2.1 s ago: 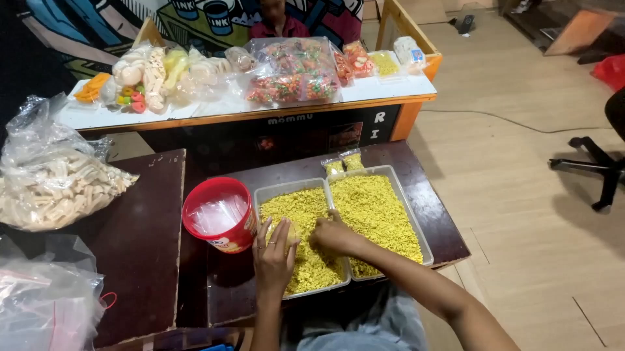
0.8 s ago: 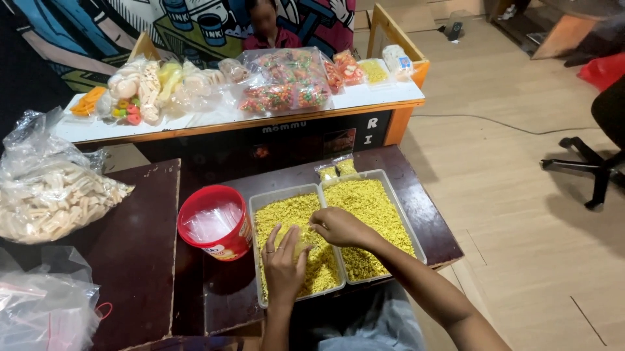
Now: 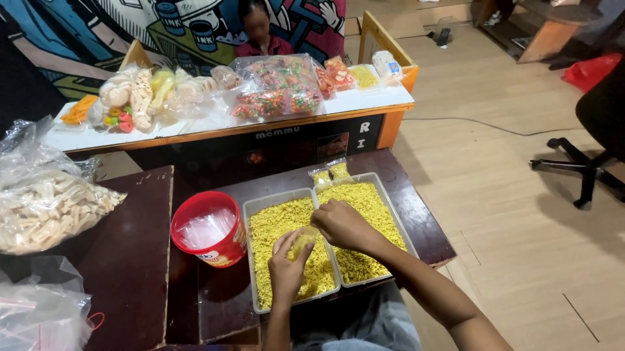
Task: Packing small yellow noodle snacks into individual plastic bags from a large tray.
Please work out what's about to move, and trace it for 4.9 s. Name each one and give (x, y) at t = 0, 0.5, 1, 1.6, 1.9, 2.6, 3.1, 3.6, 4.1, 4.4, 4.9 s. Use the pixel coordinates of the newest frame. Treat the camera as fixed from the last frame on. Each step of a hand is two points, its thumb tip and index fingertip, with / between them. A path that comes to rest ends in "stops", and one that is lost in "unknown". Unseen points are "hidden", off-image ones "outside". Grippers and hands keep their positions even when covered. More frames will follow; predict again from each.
small clear plastic snack bag: (301, 247) (272, 245) (279, 255) (278, 255) (277, 259) (287, 260) (297, 255) (302, 251) (275, 253) (285, 261) (285, 263)
small translucent plastic scoop: (310, 232) (306, 218) hidden hidden hidden (309, 244) (307, 243) (310, 237) (308, 228) (309, 247) hidden
left hand: (312, 242)/(301, 229) (281, 247)/(268, 232) (290, 264)/(281, 240) (293, 263)/(276, 239) (290, 263)/(269, 238) (301, 268)/(285, 244) (312, 261)/(294, 237) (314, 252)/(297, 233) (286, 255)/(269, 236) (298, 269)/(285, 246) (297, 269)/(282, 245)
right hand: (313, 227)/(315, 227) (320, 215)/(314, 214) (311, 242)/(311, 241) (309, 255)/(309, 257) (306, 253)/(310, 257) (307, 234)/(310, 240) (311, 236)/(314, 241) (316, 230)/(315, 232) (337, 219)/(316, 224) (321, 236)/(315, 232) (311, 259)/(315, 261)

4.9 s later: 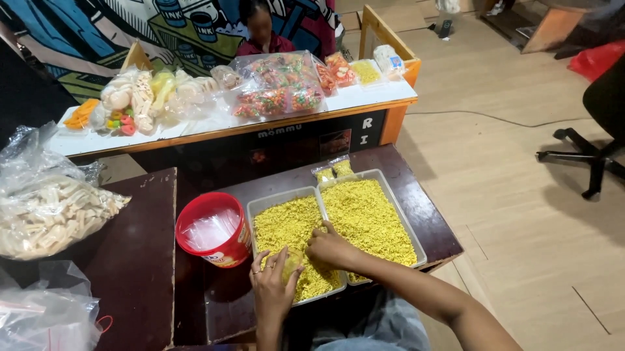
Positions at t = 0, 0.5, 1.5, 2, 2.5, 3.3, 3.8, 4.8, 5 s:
small clear plastic snack bag: (289, 264) (290, 264) (303, 261) (311, 253) (299, 250) (288, 262) (289, 262) (314, 252) (315, 249)
small translucent plastic scoop: hidden hidden (318, 241) (318, 237) (316, 221) hidden hidden (319, 234) (319, 233)
left hand: (302, 270)/(285, 247) (303, 271)/(285, 247) (317, 261)/(302, 239) (322, 253)/(304, 232) (309, 257)/(293, 235) (303, 269)/(288, 246) (303, 269)/(287, 246) (326, 256)/(308, 235) (325, 251)/(308, 232)
right hand: (315, 260)/(319, 262) (316, 253)/(314, 255) (319, 229)/(324, 239) (323, 228)/(323, 232) (333, 214)/(323, 213) (316, 256)/(318, 254) (315, 254)/(315, 257) (327, 225)/(326, 229) (329, 223)/(326, 226)

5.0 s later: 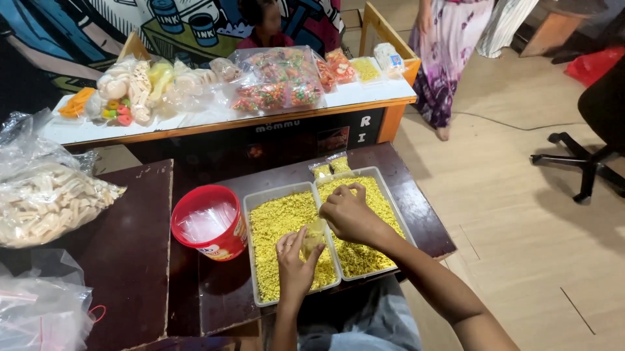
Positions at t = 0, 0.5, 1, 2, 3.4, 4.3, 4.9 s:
small clear plastic snack bag: (311, 243) (278, 245) (280, 253) (280, 253) (310, 242) (285, 253) (285, 252)
left hand: (322, 245)/(305, 226) (290, 254)/(273, 232) (293, 259)/(276, 238) (293, 260)/(276, 238) (323, 245)/(305, 227) (296, 260)/(281, 236) (298, 260)/(282, 236)
right hand: (327, 217)/(324, 220) (335, 208)/(323, 211) (314, 226)/(318, 223) (310, 246)/(319, 246) (323, 221)/(324, 222) (323, 232)/(319, 226) (318, 245)/(323, 246)

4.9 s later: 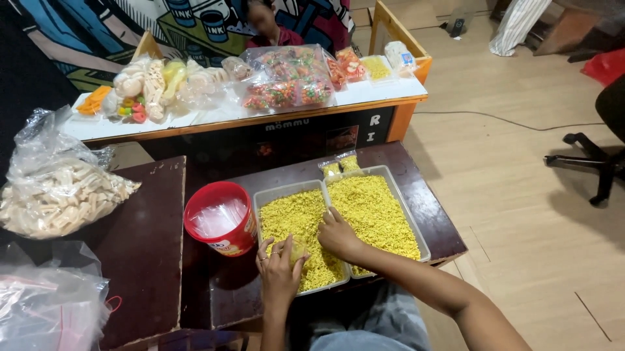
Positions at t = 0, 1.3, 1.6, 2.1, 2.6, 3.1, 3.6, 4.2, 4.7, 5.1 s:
small clear plastic snack bag: (294, 250) (293, 251) (302, 250) (314, 246) (318, 242) (316, 242) (295, 259) stops
small translucent plastic scoop: hidden (326, 242) (324, 233) (324, 232) (324, 228) (325, 223) (326, 236) (326, 238) stops
left hand: (307, 258)/(290, 234) (308, 260)/(290, 235) (314, 257)/(298, 234) (328, 250)/(311, 227) (329, 247)/(313, 226) (326, 247)/(310, 227) (305, 266)/(293, 243) stops
right hand: (326, 244)/(331, 244) (336, 230)/(337, 242) (325, 224)/(326, 229) (326, 222)/(328, 225) (329, 219)/(330, 223) (338, 213)/(329, 217) (337, 233)/(331, 229) (330, 266)/(332, 261) (328, 248)/(323, 249) (327, 234)/(326, 241)

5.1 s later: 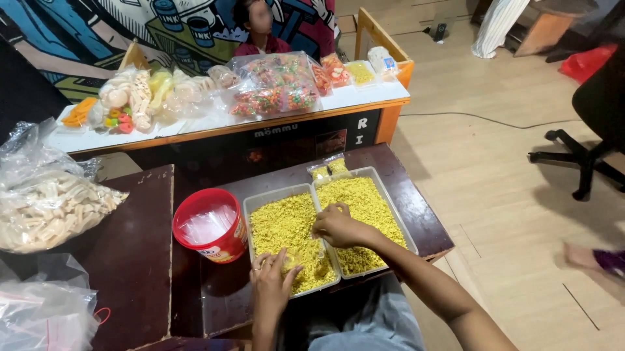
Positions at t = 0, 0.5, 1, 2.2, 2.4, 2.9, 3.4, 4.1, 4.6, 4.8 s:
small clear plastic snack bag: (289, 263) (307, 252) (307, 246) (287, 260) (287, 261) (288, 259) (296, 255) (306, 243) (306, 252) (305, 252)
small translucent plastic scoop: (316, 242) (313, 237) (311, 235) hidden hidden (316, 250) (314, 238) (312, 228) (312, 232) hidden
left hand: (301, 270)/(286, 249) (319, 258)/(304, 237) (317, 249)/(304, 233) (298, 265)/(282, 244) (298, 265)/(282, 244) (299, 265)/(283, 244) (308, 262)/(292, 240) (317, 246)/(303, 229) (301, 248)/(310, 235) (320, 262)/(308, 233)
right hand: (316, 234)/(316, 242) (321, 226)/(316, 234) (318, 231)/(310, 229) (318, 264)/(321, 260) (319, 260)/(319, 258) (325, 251)/(316, 255) (316, 227)/(313, 237) (332, 218)/(315, 218) (329, 223)/(311, 223) (317, 238)/(306, 229)

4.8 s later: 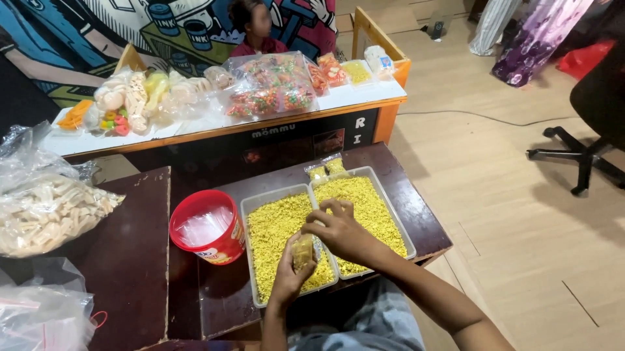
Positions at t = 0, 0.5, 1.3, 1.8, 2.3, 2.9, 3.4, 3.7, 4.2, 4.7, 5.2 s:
small clear plastic snack bag: (303, 253) (271, 251) (275, 248) (282, 249) (285, 248) (287, 247) (290, 242) (293, 234) (297, 239) (298, 237) (290, 235)
small translucent plastic scoop: hidden hidden hidden (314, 249) (310, 230) (304, 234) (303, 228) (302, 224) (304, 226) (308, 220) (306, 218)
left hand: (317, 262)/(305, 233) (280, 246)/(268, 231) (286, 245)/(269, 227) (295, 252)/(276, 229) (301, 256)/(278, 230) (303, 256)/(281, 233) (309, 243)/(289, 218) (300, 241)/(282, 215) (305, 242)/(296, 229) (301, 239)/(298, 229) (298, 237)/(290, 225)
right hand: (315, 238)/(303, 230) (317, 235)/(314, 233) (317, 253)/(314, 257) (311, 239)/(310, 242) (316, 219)/(314, 224) (313, 223)/(310, 228) (302, 237)/(295, 229) (304, 230)/(308, 219) (311, 220)/(308, 222) (323, 210)/(319, 217) (321, 212)/(317, 213)

